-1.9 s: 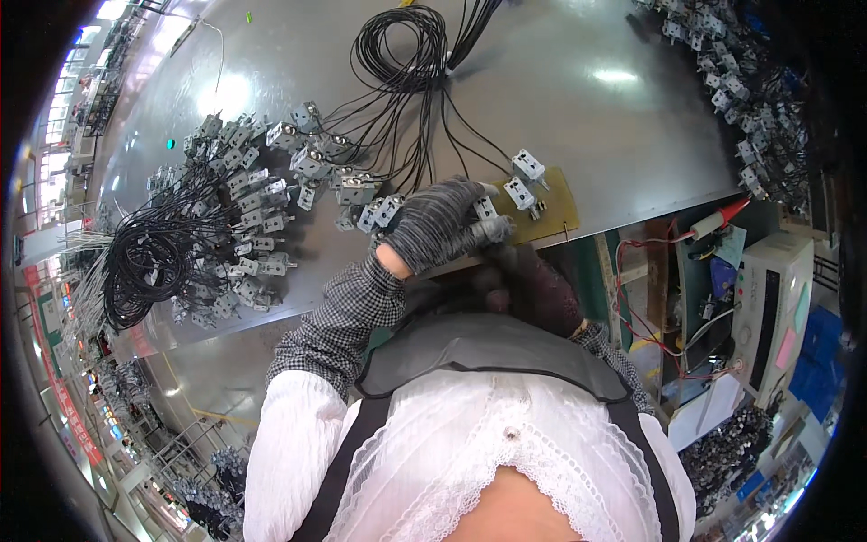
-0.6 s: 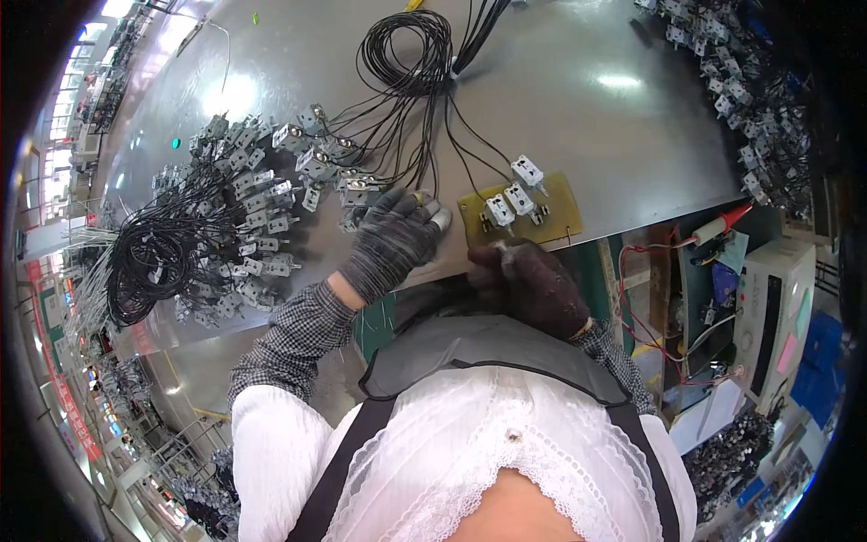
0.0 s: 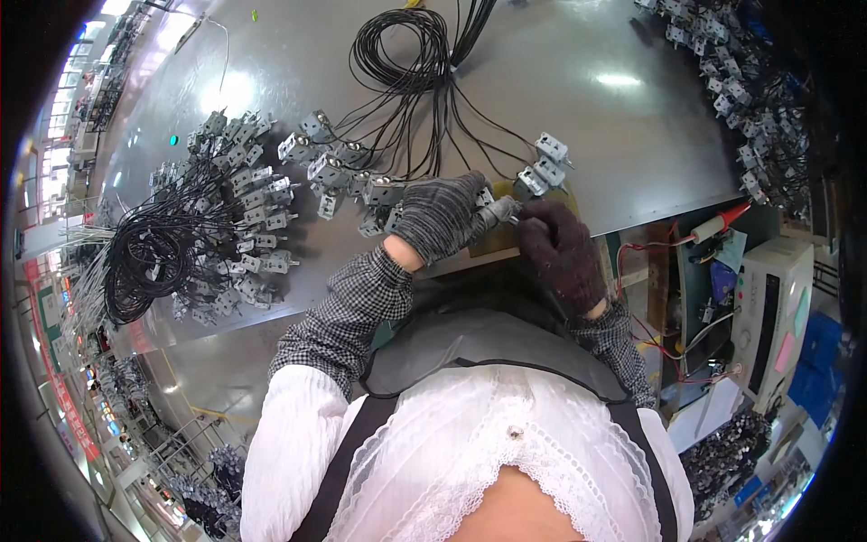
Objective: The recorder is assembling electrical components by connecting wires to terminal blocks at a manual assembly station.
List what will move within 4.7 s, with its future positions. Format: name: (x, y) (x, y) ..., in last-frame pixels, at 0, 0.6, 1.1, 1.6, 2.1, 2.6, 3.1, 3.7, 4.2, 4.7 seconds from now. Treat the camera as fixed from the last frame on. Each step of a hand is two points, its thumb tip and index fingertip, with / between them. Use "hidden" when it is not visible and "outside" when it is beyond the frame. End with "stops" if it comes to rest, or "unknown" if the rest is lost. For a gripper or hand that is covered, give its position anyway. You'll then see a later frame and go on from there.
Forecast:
small metal adjusting tool: (516, 221) hidden hidden (531, 240) (502, 230) (521, 220) hidden hidden hidden hidden
left hand: (504, 211)/(477, 198) (508, 227)/(479, 201) (517, 229)/(486, 202) (515, 225)/(495, 179) (468, 226)/(466, 182) (509, 226)/(479, 202) (502, 221)/(482, 193) (508, 223)/(489, 200) (511, 225)/(488, 204) (519, 225)/(488, 207)
right hand: (529, 224)/(526, 211) (500, 261)/(509, 241) (507, 256)/(513, 241) (534, 251)/(520, 251) (509, 244)/(494, 232) (534, 226)/(528, 213) (503, 255)/(505, 238) (520, 257)/(525, 247) (533, 251)/(515, 256) (514, 260)/(519, 246)

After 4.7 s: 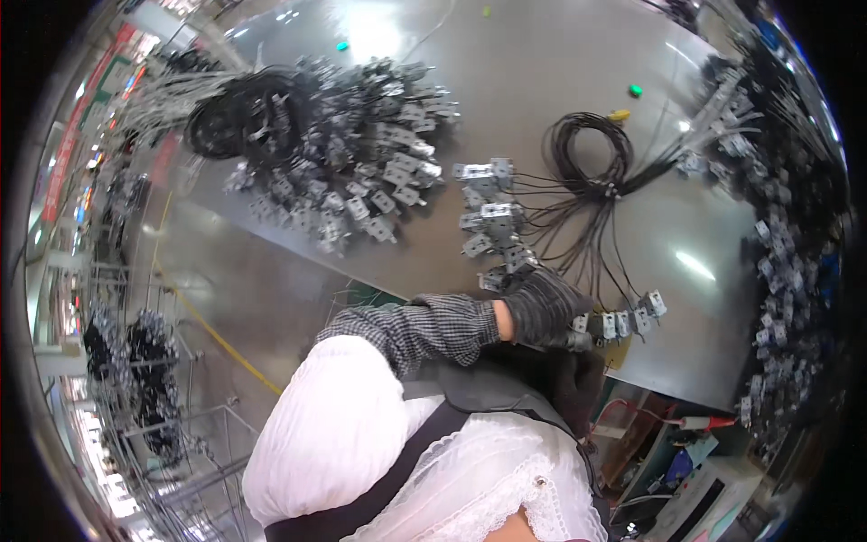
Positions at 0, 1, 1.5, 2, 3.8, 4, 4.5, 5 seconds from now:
tied bundle of black wires with metal terminal blocks: (569, 230) (589, 222) (579, 221) (590, 213) (556, 226) (569, 229) (571, 222) (579, 217)
small metal adjusting tool: hidden hidden hidden hidden hidden hidden (568, 331) (613, 311)
left hand: (583, 341)/(570, 313) (594, 284)/(605, 261) (593, 280)/(592, 260) (587, 309)/(597, 288) (593, 330)/(589, 312) (591, 333)/(597, 299) (512, 331)/(545, 309) (554, 337)/(569, 307)
right hand: (558, 363)/(566, 354) (599, 321)/(606, 305) (606, 333)/(629, 303) (631, 322)/(632, 314) (580, 357)/(582, 346) (555, 365)/(576, 340) (572, 345)/(560, 330) (621, 320)/(610, 307)

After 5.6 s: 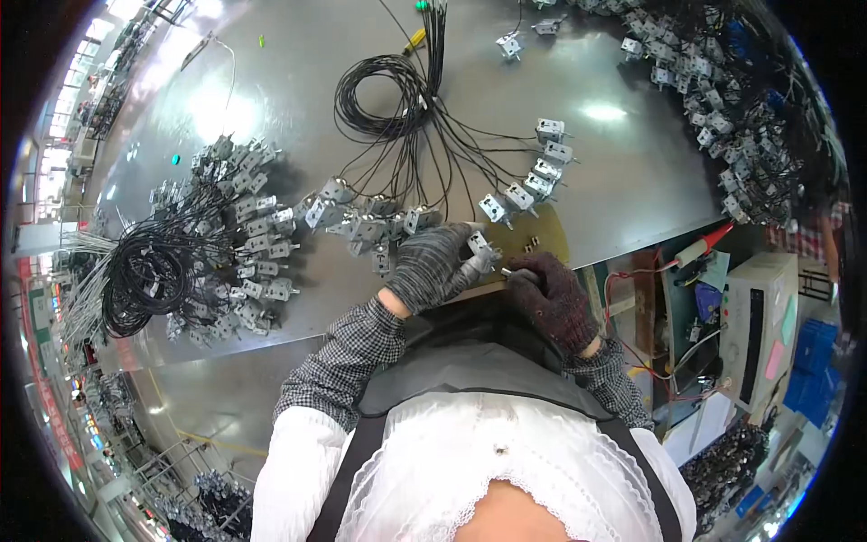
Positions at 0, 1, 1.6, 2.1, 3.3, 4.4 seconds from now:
right hand: (516, 280)/(518, 264) (522, 272)/(491, 282) (494, 300)/(498, 275) (506, 283)/(504, 276) (519, 272)/(517, 256) (499, 287)/(506, 273)

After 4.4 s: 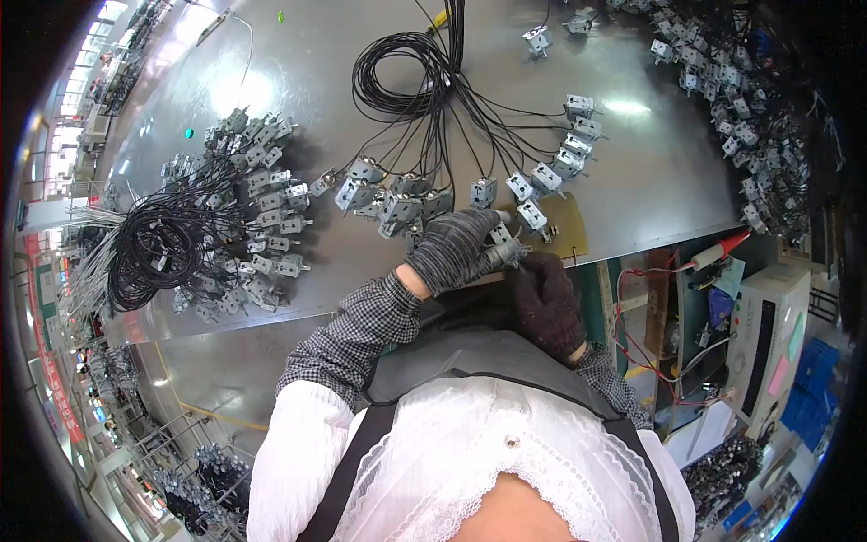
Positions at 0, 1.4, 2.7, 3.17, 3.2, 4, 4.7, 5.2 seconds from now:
small metal adjusting tool: hidden (505, 244) hidden hidden hidden hidden hidden (531, 248)
left hand: (511, 248)/(507, 219) (472, 222)/(479, 182) (511, 231)/(502, 211) (511, 246)/(510, 215) (511, 247)/(510, 216) (526, 248)/(505, 217) (488, 254)/(494, 209) (522, 238)/(490, 223)
right hand: (515, 276)/(522, 263) (514, 253)/(498, 243) (511, 276)/(517, 252) (519, 276)/(500, 269) (518, 279)/(502, 271) (517, 284)/(530, 259) (504, 280)/(499, 248) (546, 254)/(541, 242)

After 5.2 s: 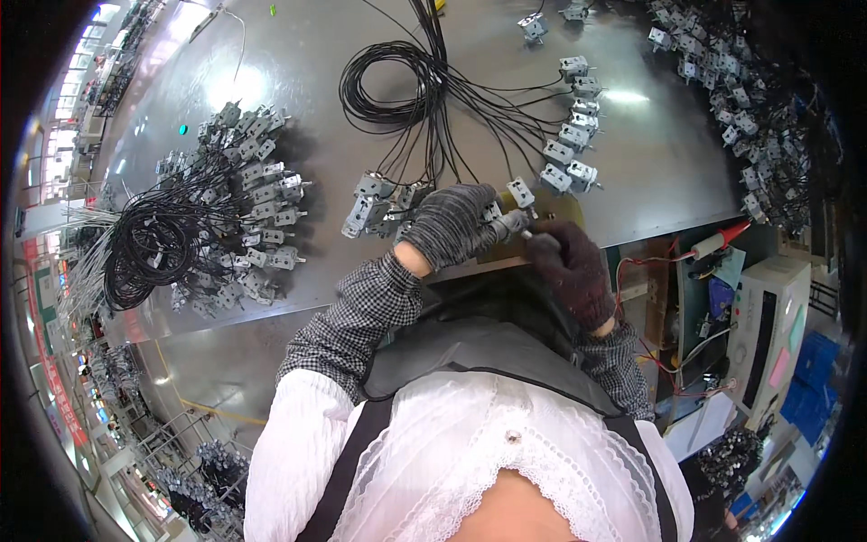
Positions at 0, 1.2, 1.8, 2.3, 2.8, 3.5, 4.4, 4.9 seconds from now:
small metal adjusting tool: (528, 236) hidden (511, 252) (548, 209) (534, 218) hidden (530, 242) (553, 198)
left hand: (519, 225)/(486, 210) (531, 231)/(498, 207) (469, 202)/(468, 168) (518, 218)/(512, 178) (508, 224)/(495, 207) (517, 238)/(496, 204) (501, 208)/(500, 177) (481, 255)/(495, 225)
right hand: (543, 241)/(539, 229) (509, 269)/(517, 257) (521, 252)/(497, 257) (554, 221)/(532, 214) (553, 223)/(545, 210) (511, 277)/(516, 267) (530, 252)/(521, 255) (560, 208)/(546, 192)

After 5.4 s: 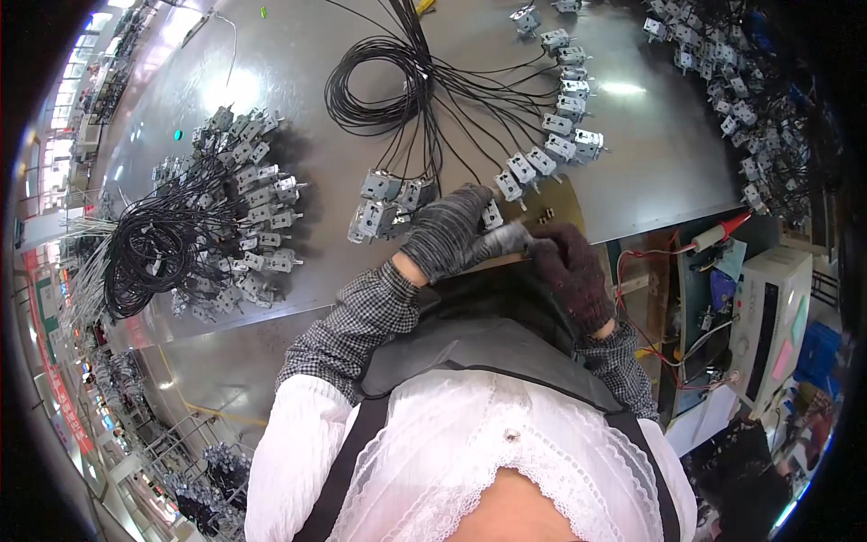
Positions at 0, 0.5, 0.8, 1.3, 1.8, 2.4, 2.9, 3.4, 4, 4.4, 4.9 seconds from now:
small metal adjusting tool: (531, 241) hidden hidden hidden (519, 256) (509, 234) (560, 194) hidden hidden hidden (506, 243)
left hand: (507, 226)/(491, 196) (514, 227)/(495, 201) (523, 236)/(495, 204) (526, 228)/(500, 201) (432, 205)/(431, 141) (471, 188)/(479, 140) (504, 208)/(494, 185) (504, 218)/(489, 199) (512, 233)/(492, 203) (515, 223)/(496, 195) (417, 223)/(429, 189)
right hand: (542, 245)/(538, 233) (502, 293)/(496, 258) (511, 270)/(514, 258) (510, 272)/(523, 249) (517, 277)/(507, 259) (507, 252)/(497, 236) (571, 201)/(562, 191) (508, 255)/(509, 233) (509, 271)/(515, 251) (519, 263)/(527, 247) (520, 245)/(499, 239)

